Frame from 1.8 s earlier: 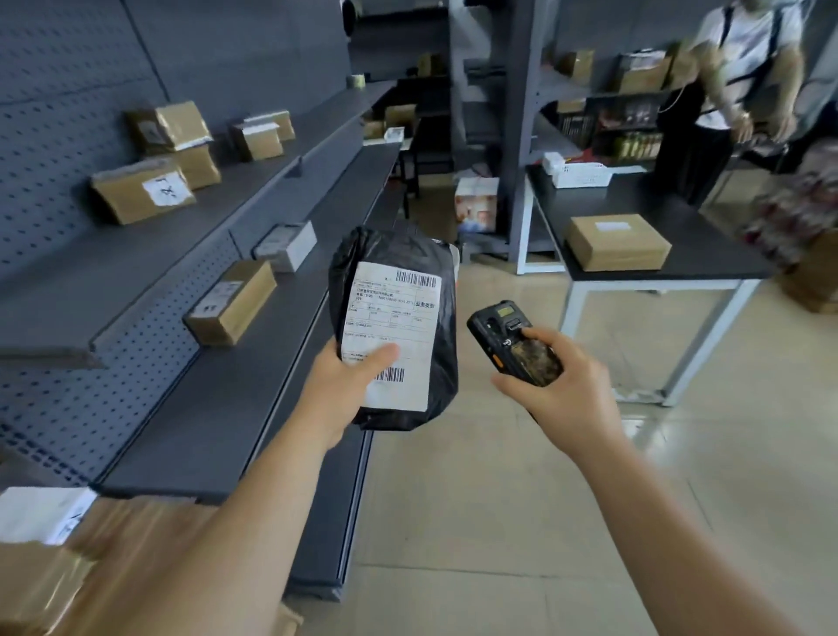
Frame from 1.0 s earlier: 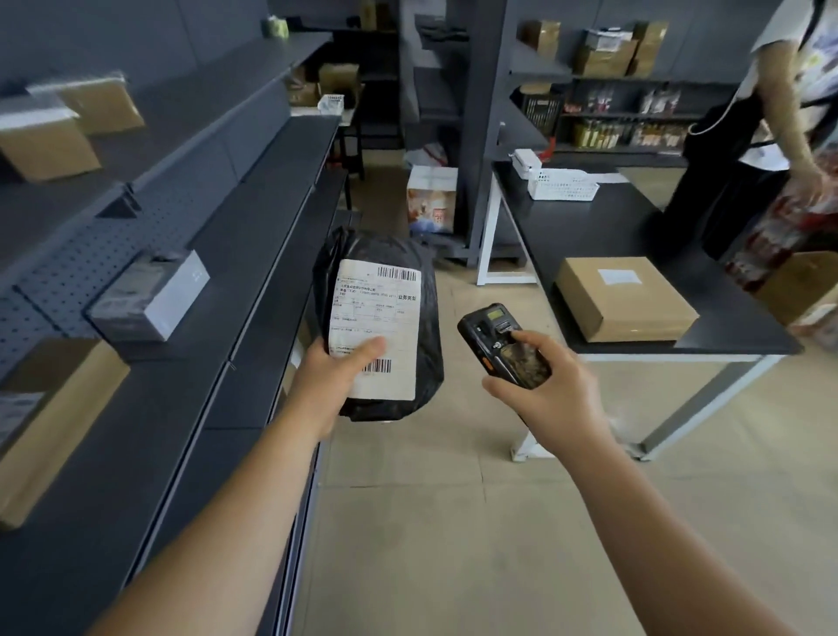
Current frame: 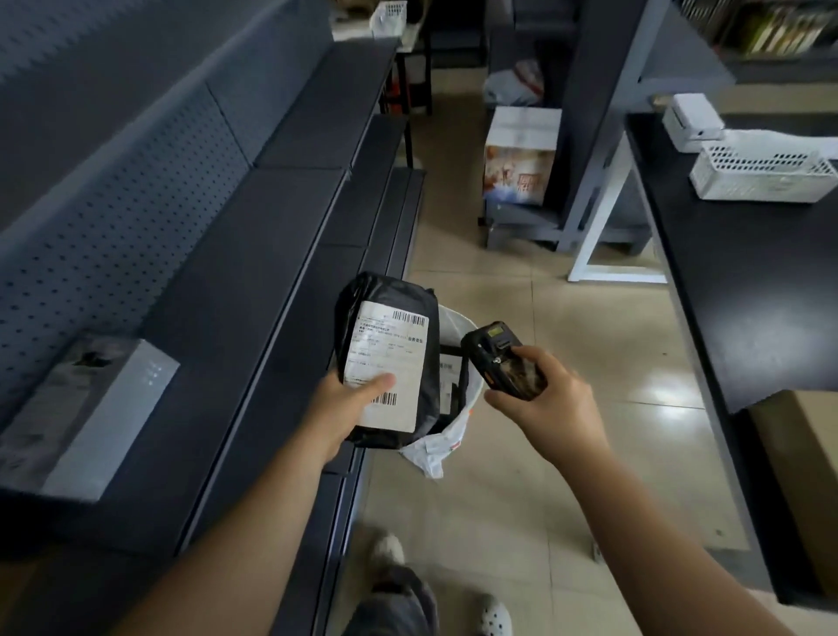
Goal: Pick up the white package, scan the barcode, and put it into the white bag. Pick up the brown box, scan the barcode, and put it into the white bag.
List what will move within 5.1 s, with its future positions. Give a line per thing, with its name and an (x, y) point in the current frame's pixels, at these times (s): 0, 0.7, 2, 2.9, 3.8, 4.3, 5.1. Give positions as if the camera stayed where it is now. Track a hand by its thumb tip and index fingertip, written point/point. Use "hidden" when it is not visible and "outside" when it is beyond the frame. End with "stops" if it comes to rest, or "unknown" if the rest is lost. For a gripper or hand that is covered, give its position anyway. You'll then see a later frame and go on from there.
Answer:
black plastic parcel with label: (388, 361) (412, 367) (424, 400) (424, 400) (424, 400) hidden hidden
black handheld barcode scanner: (504, 361) (461, 341) (468, 347) (469, 335) (324, 280) outside hidden
left hand: (393, 379)/(387, 363) (401, 362)/(400, 350) (420, 337)/(431, 322) (426, 333)/(425, 321) (261, 349)/(238, 324) unknown
right hand: (488, 395)/(510, 350) (448, 356)/(469, 337) (455, 359)/(472, 343) (456, 346)/(473, 330) (330, 320)/(322, 266) outside unknown

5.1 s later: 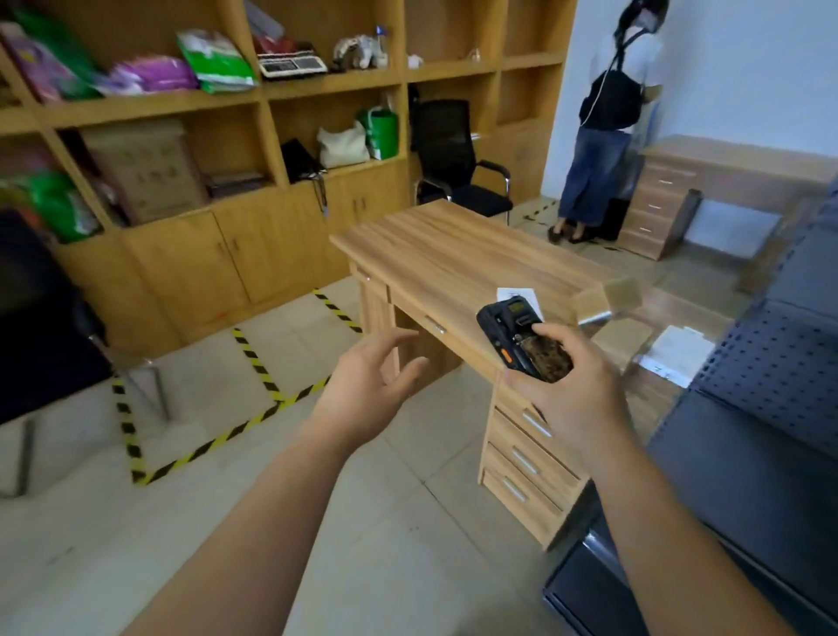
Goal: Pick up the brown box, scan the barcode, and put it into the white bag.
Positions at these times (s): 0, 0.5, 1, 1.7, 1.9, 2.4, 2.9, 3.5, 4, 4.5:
black handheld barcode scanner: (522, 341) (497, 257) (553, 269) (565, 286) (574, 278) (564, 266) (566, 256) (592, 193) (577, 168) (537, 152)
flat white package: (519, 298) (519, 298) (519, 298) (519, 298) (521, 310) (513, 285) (515, 264) (560, 193) (554, 155) (531, 138)
left hand: (423, 358)/(418, 331) (427, 264)/(425, 250) (487, 259)/(494, 250) (522, 300)/(524, 289) (521, 319)/(530, 304) (510, 299)/(507, 281) (511, 255)/(512, 244) (547, 194)/(543, 188) (544, 163)/(538, 156) (516, 146)/(513, 140)
right hand: (504, 372)/(529, 329) (483, 277)/(503, 249) (532, 280)/(563, 264) (546, 292)/(575, 285) (558, 285)/(583, 276) (552, 272)/(574, 264) (551, 260)/(575, 255) (575, 202)/(602, 190) (562, 177)/(586, 164) (523, 162)/(545, 148)

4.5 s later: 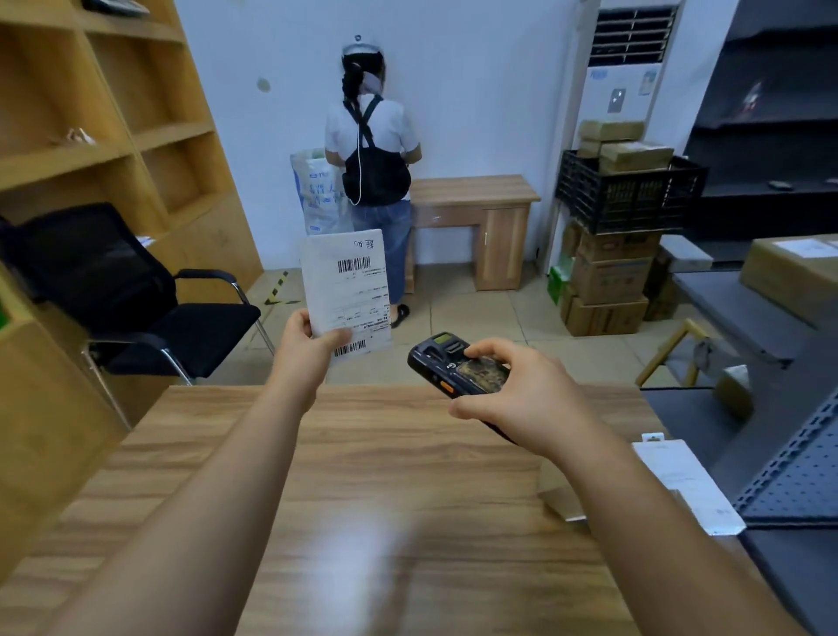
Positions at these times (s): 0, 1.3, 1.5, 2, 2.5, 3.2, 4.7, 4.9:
flat white package: (347, 294) hidden hidden hidden hidden hidden outside outside

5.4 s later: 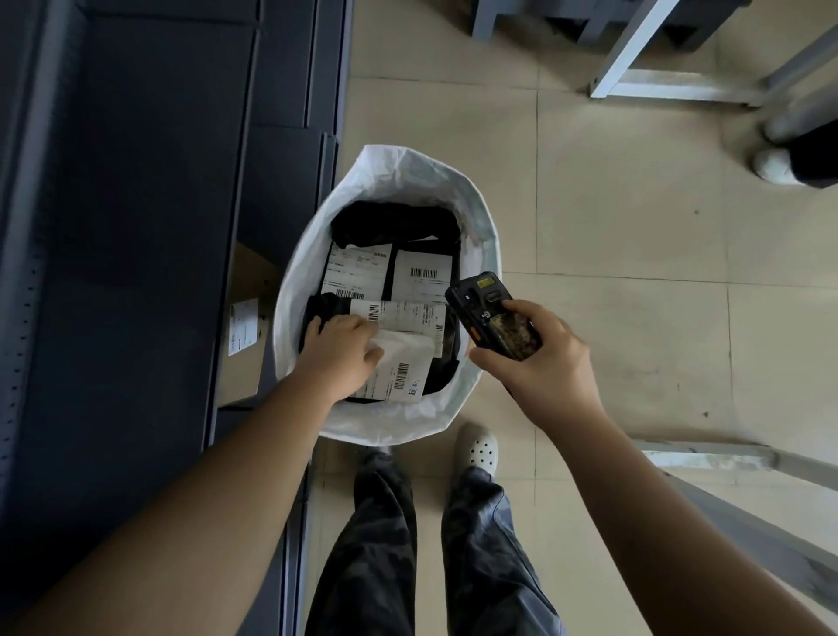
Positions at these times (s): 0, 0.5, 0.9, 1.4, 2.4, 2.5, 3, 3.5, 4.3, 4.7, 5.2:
black handheld barcode scanner: (494, 317) (478, 279) hidden hidden hidden hidden hidden hidden hidden hidden hidden
left hand: (379, 342)/(376, 319) (318, 349)/(306, 297) unknown
right hand: (474, 351)/(502, 301) (450, 351)/(482, 250) unknown

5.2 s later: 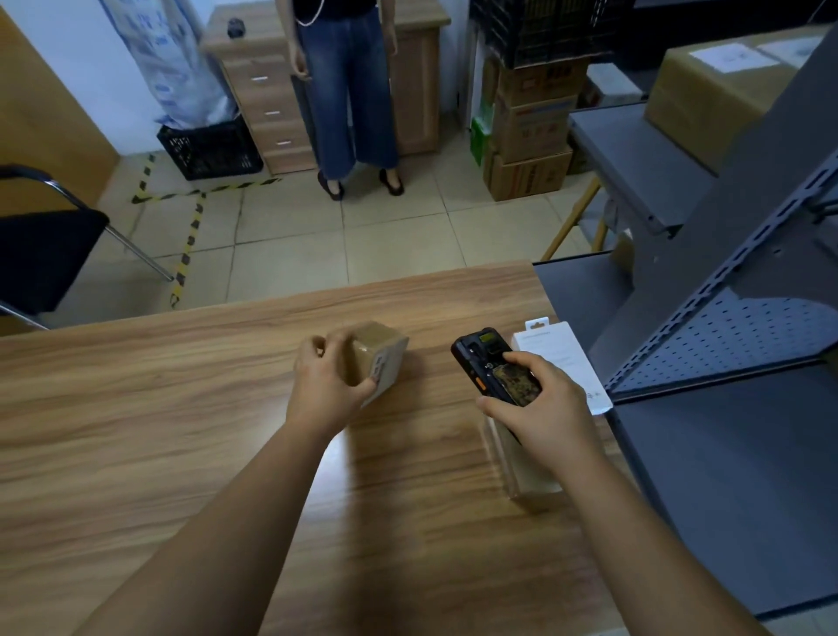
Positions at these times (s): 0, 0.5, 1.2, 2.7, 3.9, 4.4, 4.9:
black handheld barcode scanner: (496, 368) (487, 390) (462, 398) (436, 398) (439, 406) (448, 435) hidden
small brown cardboard box: (372, 361) (367, 390) (352, 365) (327, 353) (336, 386) (340, 348) outside
left hand: (373, 380)/(351, 335) (378, 385)/(348, 342) (353, 380)/(320, 367) (327, 377)/(280, 332) (335, 398)/(307, 358) (322, 355)/(330, 331) outside/(733, 573)
right hand: (478, 400)/(499, 352) (469, 421)/(493, 372) (447, 429)/(467, 381) (438, 430)/(441, 377) (427, 439)/(450, 390) (410, 465)/(467, 413) unknown

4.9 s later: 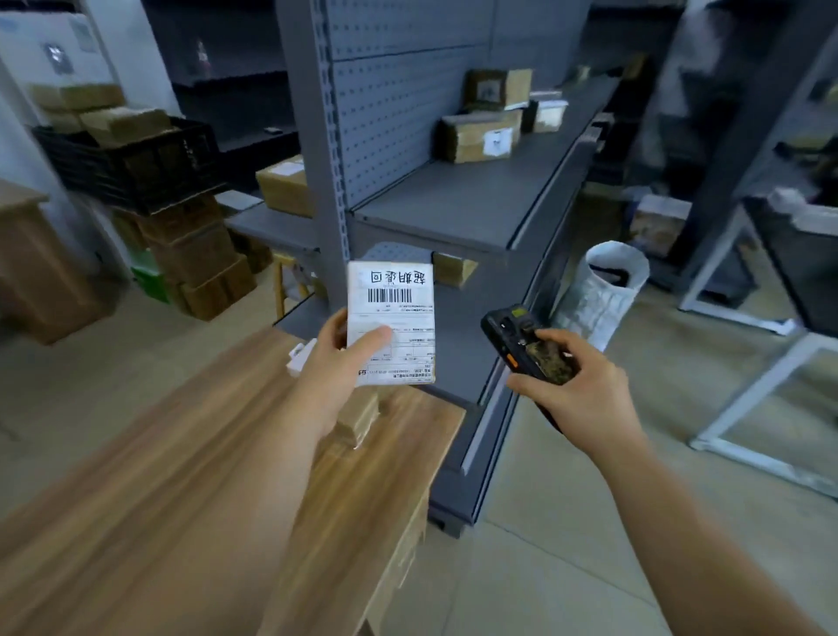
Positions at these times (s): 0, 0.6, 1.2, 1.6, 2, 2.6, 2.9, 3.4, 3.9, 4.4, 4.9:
black handheld barcode scanner: (528, 348) outside outside (796, 249) (770, 220) (730, 214) (691, 220) (656, 243) (653, 258) stops
small brown cardboard box: (392, 323) (832, 352) (756, 291) (714, 230) (709, 216) (679, 213) (644, 222) (620, 251) (617, 270) stops
left hand: (389, 329)/(373, 310) (834, 359)/(812, 336) (762, 290)/(739, 281) (715, 231)/(707, 224) (712, 214)/(700, 210) (682, 209)/(671, 210) (645, 220)/(641, 221) (622, 247)/(607, 251) (619, 270)/(613, 265) (620, 273)/(620, 271) (619, 280)/(613, 273)
right hand: (509, 379)/(531, 335) outside outside (782, 260)/(799, 243) (760, 231)/(771, 217) (723, 221)/(731, 211) (686, 225)/(692, 219) (652, 246)/(658, 243) (648, 260)/(655, 258) stops

